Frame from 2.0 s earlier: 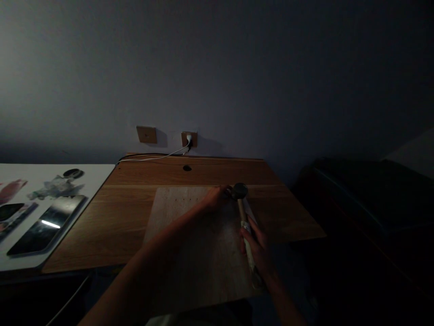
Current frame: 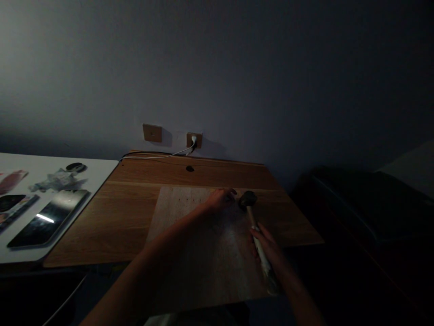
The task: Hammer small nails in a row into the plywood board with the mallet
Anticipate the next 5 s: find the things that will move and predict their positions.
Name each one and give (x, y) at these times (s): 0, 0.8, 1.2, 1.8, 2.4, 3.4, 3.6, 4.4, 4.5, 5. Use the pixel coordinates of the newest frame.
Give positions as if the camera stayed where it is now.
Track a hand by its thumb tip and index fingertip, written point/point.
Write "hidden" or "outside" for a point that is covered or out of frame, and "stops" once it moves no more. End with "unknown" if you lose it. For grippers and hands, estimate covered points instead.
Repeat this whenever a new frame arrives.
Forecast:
rubber mallet with pale handle: (257, 237) (251, 233) (252, 233) (249, 234) (252, 234) (251, 237) (252, 237) (244, 234) stops
left hand: (230, 203)/(236, 196) (232, 202)/(235, 196) (231, 203)/(236, 194) (232, 203)/(235, 194) (229, 204)/(235, 195) (218, 198)/(223, 196) (218, 201)/(223, 199) (220, 202)/(226, 196) stops
right hand: (249, 227)/(250, 230) (243, 223)/(244, 225) (244, 223)/(243, 224) (243, 225)/(242, 226) (246, 224)/(244, 224) (246, 225)/(243, 224) (246, 225)/(244, 225) (238, 225)/(238, 229) stops

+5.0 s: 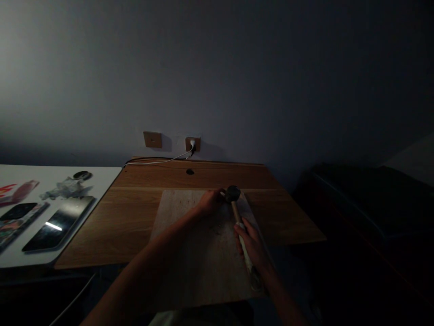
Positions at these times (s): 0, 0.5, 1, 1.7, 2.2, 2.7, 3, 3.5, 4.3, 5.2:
rubber mallet with pale handle: (241, 234) (254, 237) (253, 237) (249, 236) (235, 232) (242, 245) (242, 247) (241, 246) (240, 246) (228, 232)
left hand: (222, 202)/(227, 194) (214, 218)/(221, 217) (212, 200)/(218, 200) (213, 202)/(218, 201) (213, 203)/(218, 193) (204, 216)/(205, 217) (202, 209)/(208, 210) (202, 205)/(207, 206) (203, 203)/(208, 205) (206, 202)/(211, 195)
right hand: (234, 224)/(236, 229) (246, 227)/(247, 231) (245, 227)/(244, 229) (241, 225)/(241, 228) (227, 223)/(227, 224) (234, 235)/(234, 234) (233, 236)/(234, 236) (232, 237)/(232, 234) (233, 236)/(232, 231) (221, 224)/(221, 227)

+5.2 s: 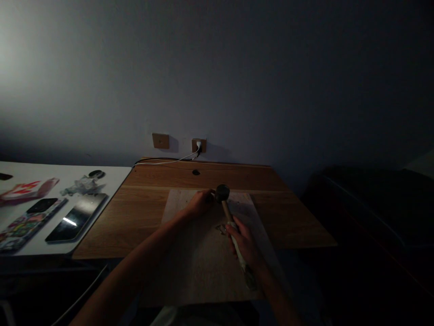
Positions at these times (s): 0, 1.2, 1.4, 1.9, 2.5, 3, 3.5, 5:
rubber mallet with pale handle: (233, 233) (246, 248) (246, 247) (246, 247) (245, 248) (230, 234) (224, 233) (248, 249)
left hand: (211, 202)/(217, 196) (214, 229)/(214, 225) (206, 218)/(210, 218) (200, 202)/(206, 204) (202, 202)/(209, 200) (203, 202)/(208, 195) (205, 203)/(209, 194) (195, 202)/(205, 196)
right hand: (226, 224)/(226, 227) (238, 237)/(239, 233) (237, 236)/(238, 233) (238, 237)/(237, 235) (237, 237)/(238, 237) (223, 224)/(223, 226) (217, 224)/(219, 228) (240, 239)/(240, 240)

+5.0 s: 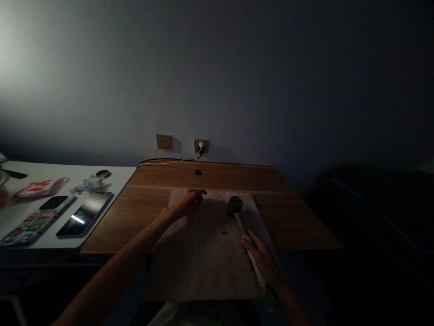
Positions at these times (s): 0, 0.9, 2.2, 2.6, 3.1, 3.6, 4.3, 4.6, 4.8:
rubber mallet with pale handle: (249, 248) (241, 242) (228, 232) (250, 247) (249, 248) (249, 247) (249, 248) (234, 237) (217, 228)
left hand: (197, 201)/(206, 196) (198, 202)/(204, 194) (199, 203)/(203, 193) (218, 224)/(222, 221) (223, 231)/(224, 232) (201, 207)/(206, 206) (191, 201)/(197, 200) (191, 201)/(198, 195) (192, 202)/(198, 193)
right hand: (241, 238)/(241, 239) (232, 232)/(233, 233) (220, 223)/(222, 226) (241, 237)/(241, 234) (241, 236)/(241, 229) (240, 237)/(240, 235) (240, 237)/(241, 238) (225, 227)/(226, 232) (209, 220)/(212, 226)

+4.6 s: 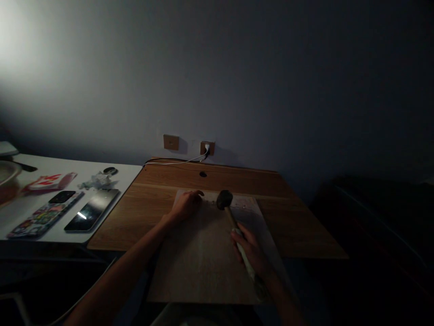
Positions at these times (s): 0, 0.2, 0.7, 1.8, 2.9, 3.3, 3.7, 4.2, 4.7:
rubber mallet with pale handle: (239, 241) (223, 231) (218, 230) (254, 254) (212, 229) (227, 240) (240, 254) (230, 250) (228, 250)
small metal nail: hidden hidden hidden (195, 199) (185, 199) (190, 201) (195, 202) stops
left hand: (196, 203)/(203, 197) (197, 203)/(203, 195) (197, 202)/(201, 193) (192, 201)/(197, 201) (191, 203)/(194, 192) (190, 205)/(194, 194) (191, 204)/(194, 195) (189, 200)/(193, 195) (167, 237)/(173, 230)
right hand: (231, 231)/(231, 235) (215, 223)/(218, 229) (210, 221)/(213, 227) (246, 244)/(247, 237) (203, 221)/(206, 225) (220, 227)/(217, 227) (241, 242)/(237, 239) (230, 257)/(226, 251) (239, 257)/(235, 251)

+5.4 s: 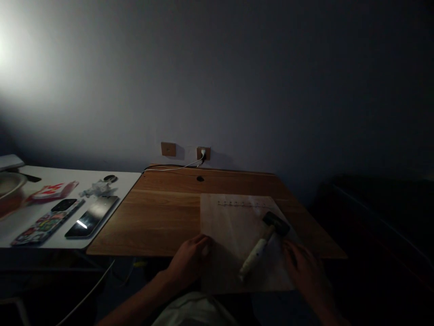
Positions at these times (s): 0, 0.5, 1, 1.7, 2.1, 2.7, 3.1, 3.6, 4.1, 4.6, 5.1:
rubber mallet with pale handle: (261, 245) (297, 237) (291, 239) (215, 251) stops
plywood board: (244, 238) (277, 232) (273, 232) (207, 248) (203, 249) stops
small metal nail: (232, 208) (232, 208) (232, 208) (232, 208) (232, 208) (222, 204) hidden hidden hidden hidden hidden
small metal nail: (219, 206) (219, 206) (219, 206) (219, 206) (219, 206) (219, 206) (219, 206) (211, 202) hidden hidden hidden
small metal nail: (209, 204) (209, 204) (209, 204) (209, 204) (209, 204) (209, 204) (209, 204) (209, 204) (209, 204) (198, 200) hidden
small metal nail: (192, 203) (192, 203) (192, 203) (192, 203) (192, 203) (192, 203) (192, 203) (192, 203) (192, 203) (181, 202) hidden
small metal nail: (188, 203) (188, 203) (188, 203) (188, 203) (188, 203) (188, 203) (188, 203) (179, 202) hidden hidden hidden
small metal nail: (184, 203) (184, 203) (184, 203) (184, 203) (184, 203) (175, 201) hidden hidden hidden hidden hidden
left hand: (208, 255)/(216, 248) (254, 248)/(258, 241) (251, 247)/(248, 243) (159, 253)/(168, 244) (172, 217)/(177, 212) (177, 206)/(182, 205) (177, 192)/(177, 197) (182, 209)/(185, 209) unknown
right hand: (286, 252)/(282, 246) (329, 253)/(327, 243) unknown

